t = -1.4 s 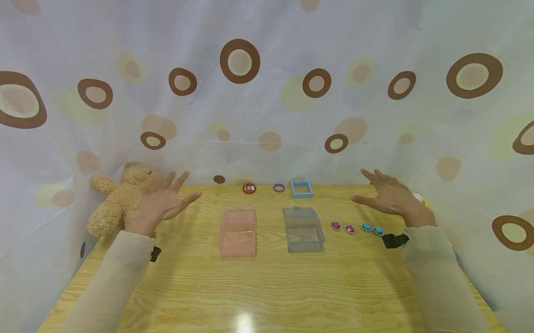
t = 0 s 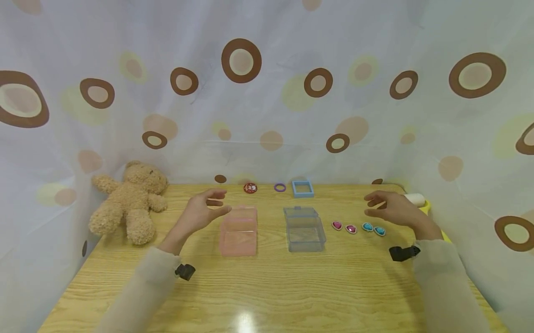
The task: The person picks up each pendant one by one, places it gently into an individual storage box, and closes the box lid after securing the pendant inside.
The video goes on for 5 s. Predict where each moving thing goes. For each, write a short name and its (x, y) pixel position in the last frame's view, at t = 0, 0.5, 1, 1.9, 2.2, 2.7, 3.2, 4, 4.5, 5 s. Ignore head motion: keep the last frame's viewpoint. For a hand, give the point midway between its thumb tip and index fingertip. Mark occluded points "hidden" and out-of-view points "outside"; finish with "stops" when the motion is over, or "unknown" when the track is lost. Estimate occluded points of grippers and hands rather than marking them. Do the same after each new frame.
blue heart pendant: (368, 227) (368, 227) (368, 227) (368, 227) (368, 226) (367, 227) (366, 226) (364, 227) (361, 220) (345, 214)
left hand: (237, 198) (256, 205) (278, 214) (298, 226) (300, 228) stops
right hand: (365, 204) (367, 211) (369, 217) (369, 222) (368, 225) (367, 225) (366, 225) (365, 225) (361, 219) (348, 215)

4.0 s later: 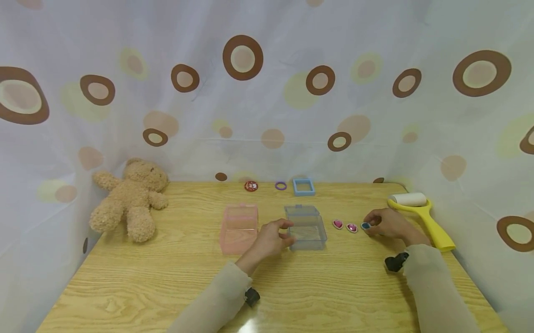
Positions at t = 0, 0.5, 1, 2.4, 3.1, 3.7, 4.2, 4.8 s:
blue heart pendant: (365, 226) (362, 219) (346, 213) (311, 229) (310, 233) stops
right hand: (366, 224) (362, 218) (349, 214) (315, 229) (313, 233) (316, 228) (327, 219) (352, 216)

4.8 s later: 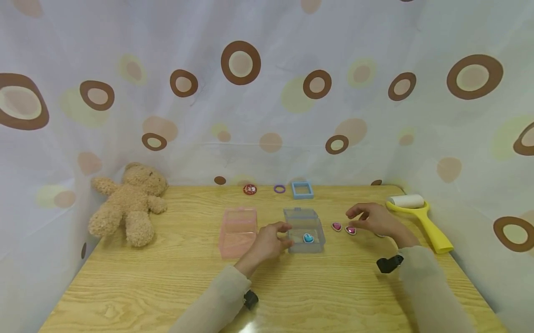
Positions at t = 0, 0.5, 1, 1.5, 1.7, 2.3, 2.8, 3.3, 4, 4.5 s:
blue heart pendant: (379, 232) (379, 232) (379, 230) (379, 231) (379, 231) (366, 224) (349, 220) (329, 219) (311, 229) (311, 233)
right hand: (351, 218) (368, 221) (376, 228) (378, 231) (378, 231) (366, 223) (350, 220) (332, 219) (315, 228) (314, 232)

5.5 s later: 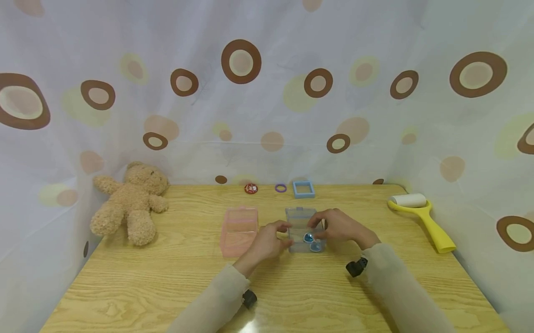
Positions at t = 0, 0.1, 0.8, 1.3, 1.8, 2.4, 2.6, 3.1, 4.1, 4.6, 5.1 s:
pink heart pendant: (338, 226) (338, 226) (338, 226) (338, 226) (338, 226) (337, 224) (337, 225) (338, 225) (336, 222) (330, 215) (316, 216)
left hand: (298, 230) (297, 229) (277, 223) (255, 222) (235, 223) (230, 227) (231, 230) stops
right hand: (316, 229) (316, 228) (326, 216) (333, 214) (338, 216) (340, 222) (340, 223) (340, 224) (339, 221) (333, 216) (320, 216)

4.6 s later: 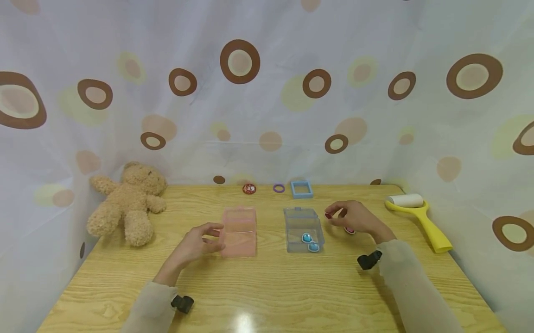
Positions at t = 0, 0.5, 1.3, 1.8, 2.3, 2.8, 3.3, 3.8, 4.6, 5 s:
pink heart pendant: (328, 216) (314, 216) (288, 219) (271, 224) (255, 227) (245, 234) (243, 237) (243, 239) stops
right hand: (331, 216) (318, 216) (292, 220) (275, 224) (260, 228) (251, 235) (250, 237) (250, 238) (253, 232) (260, 223)

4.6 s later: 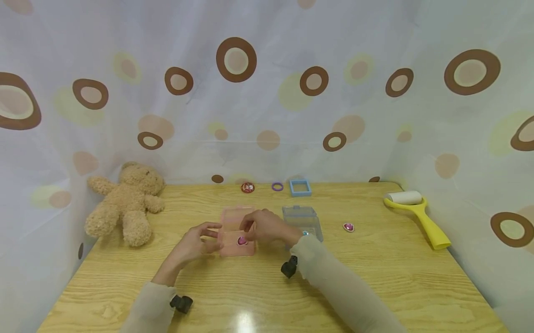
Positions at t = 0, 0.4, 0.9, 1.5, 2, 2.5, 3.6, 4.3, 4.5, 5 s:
pink heart pendant: (349, 227) (349, 227) (349, 227) (349, 227) (349, 227) (349, 227) (347, 224) (334, 213) (328, 210) (304, 211)
right hand: (251, 231) (259, 222) (278, 212) (305, 207) (328, 207) (345, 215) (349, 224) (337, 213) (330, 211) (309, 211)

